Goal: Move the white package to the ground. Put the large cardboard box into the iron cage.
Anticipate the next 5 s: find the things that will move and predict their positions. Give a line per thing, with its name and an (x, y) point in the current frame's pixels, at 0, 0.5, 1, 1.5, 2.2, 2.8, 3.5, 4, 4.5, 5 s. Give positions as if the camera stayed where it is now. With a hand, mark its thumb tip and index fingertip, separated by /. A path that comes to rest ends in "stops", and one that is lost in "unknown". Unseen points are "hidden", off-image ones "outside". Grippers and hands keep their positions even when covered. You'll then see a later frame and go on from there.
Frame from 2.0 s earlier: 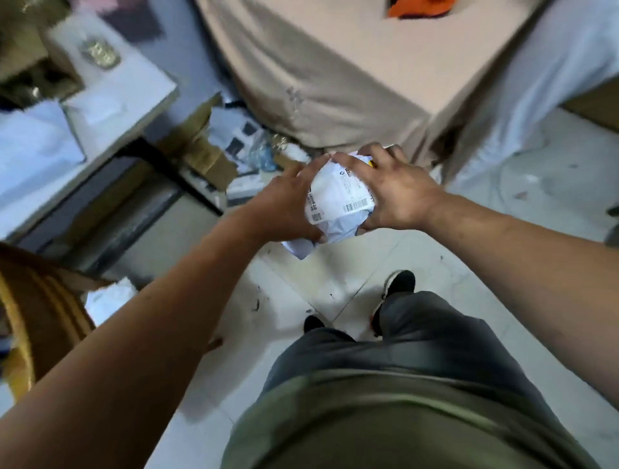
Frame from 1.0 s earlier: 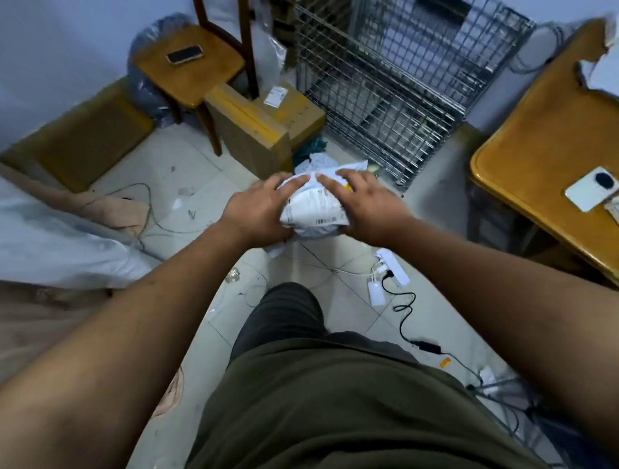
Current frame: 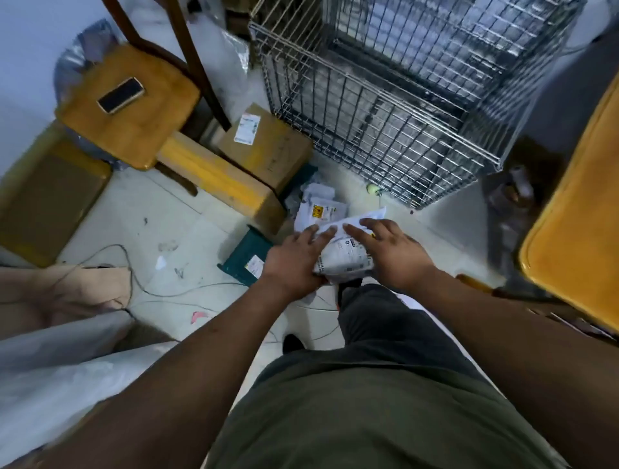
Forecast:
white plastic package: (344, 251) (328, 224) (301, 247) (287, 237) (304, 243) stops
large cardboard box with crossed yellow tape: (221, 182) (221, 182) (221, 182) (221, 182) (221, 182) (221, 182) (221, 182) (208, 167) (205, 173) (191, 209)
left hand: (331, 275)/(331, 219) (322, 234)/(314, 201) (286, 252)/(285, 231) (288, 245)/(272, 231) (296, 233)/(284, 224) (312, 134)/(305, 113) (246, 148)/(205, 126) (259, 169)/(217, 176) (248, 173)/(207, 182) (177, 243)/(145, 238)
right hand: (369, 268)/(352, 223) (352, 220)/(328, 197) (315, 253)/(307, 232) (293, 251)/(303, 234) (300, 228)/(303, 212) (318, 134)/(324, 123) (253, 149)/(239, 123) (257, 174)/(249, 163) (273, 173)/(263, 156) (255, 173)/(259, 153)

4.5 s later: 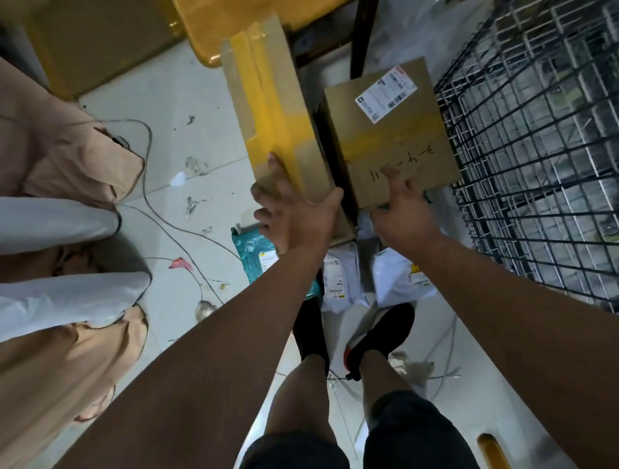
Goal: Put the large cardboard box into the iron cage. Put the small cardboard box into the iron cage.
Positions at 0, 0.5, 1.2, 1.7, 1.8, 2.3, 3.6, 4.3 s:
large cardboard box with crossed yellow tape: (280, 131) (221, 189) (465, 21) hidden hidden outside (608, 249) (575, 265)
left hand: (343, 187)/(270, 157) (105, 305)/(67, 236) outside unknown
right hand: (380, 212)/(385, 170) (355, 204)/(384, 168) unknown

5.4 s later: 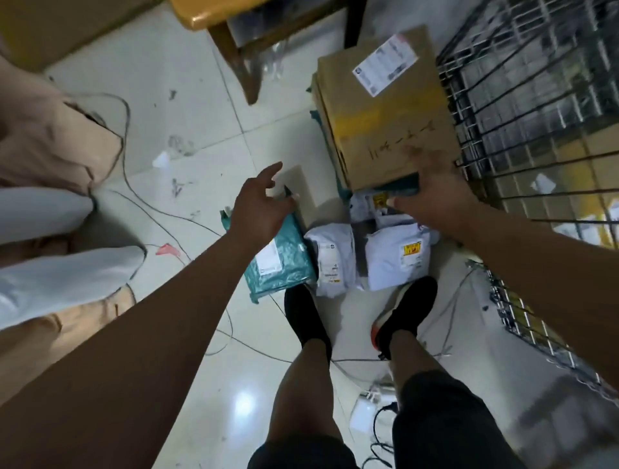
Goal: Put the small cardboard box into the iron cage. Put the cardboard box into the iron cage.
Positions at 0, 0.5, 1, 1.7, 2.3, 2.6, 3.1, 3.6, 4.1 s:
small cardboard box with yellow tape stripe: (387, 111) (383, 108) (373, 94) hidden outside outside (608, 265) (583, 273) (595, 284)
left hand: (299, 198)/(283, 163) (380, 157)/(336, 119) (363, 161)/(318, 101) unknown
right hand: (394, 200)/(408, 146) (398, 157)/(416, 98) (388, 158)/(426, 85) unknown

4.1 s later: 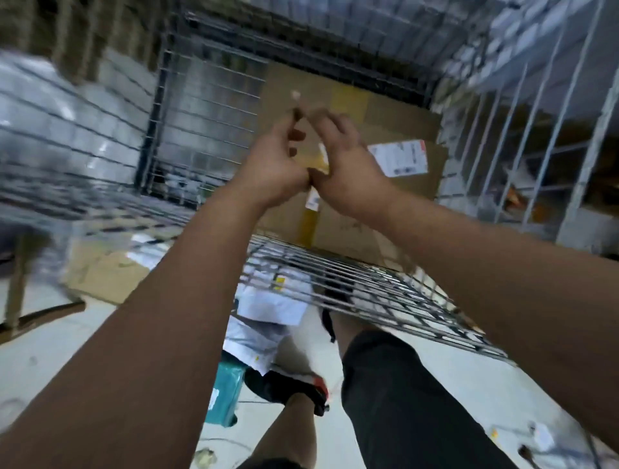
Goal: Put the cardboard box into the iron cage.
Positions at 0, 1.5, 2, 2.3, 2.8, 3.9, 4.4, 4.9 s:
cardboard box with printed drawing: (111, 269) (138, 252) (121, 282) outside outside (201, 109) (193, 140) (203, 149)
left hand: (308, 181)/(294, 108) (154, 285)/(109, 296) (135, 328)/(72, 335) outside unknown
right hand: (304, 177)/(298, 102) (157, 273)/(143, 224) (150, 300)/(114, 250) (17, 370)/outside unknown

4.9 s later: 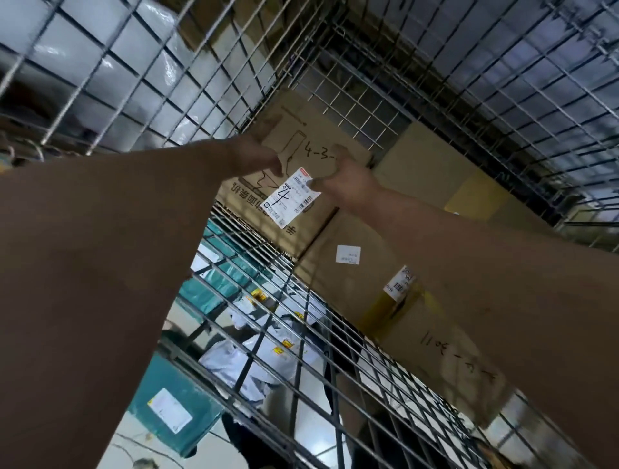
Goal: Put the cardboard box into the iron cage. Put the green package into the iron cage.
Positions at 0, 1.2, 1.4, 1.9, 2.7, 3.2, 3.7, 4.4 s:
cardboard box with printed drawing: (290, 174) (303, 168) stops
green plastic package: (215, 271) (215, 271) (215, 271) (215, 271) (179, 269) outside hidden hidden
left hand: (284, 180)/(285, 110) (0, 401)/outside (88, 395)/(40, 354) (150, 332)/(116, 306) (190, 295)/(137, 281) outside unknown
right hand: (311, 183)/(336, 146) (39, 402)/(32, 323) (132, 391)/(134, 309) (182, 325)/(183, 265) (191, 296)/(188, 242) outside unknown

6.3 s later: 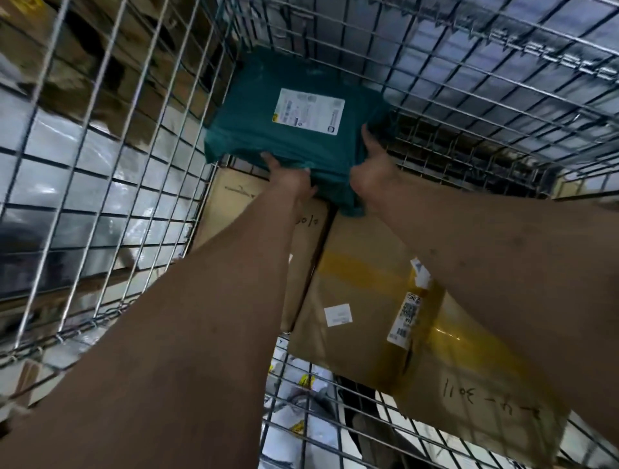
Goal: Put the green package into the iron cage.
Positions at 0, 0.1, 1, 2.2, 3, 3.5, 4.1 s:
green plastic package: outside outside outside outside (195, 468) outside outside
left hand: (305, 170)/(272, 158) (309, 170)/(266, 157) (183, 235)/(177, 190) outside outside outside unknown
right hand: (342, 134)/(345, 141) (343, 145)/(356, 143) (210, 210)/(195, 140) outside outside outside unknown

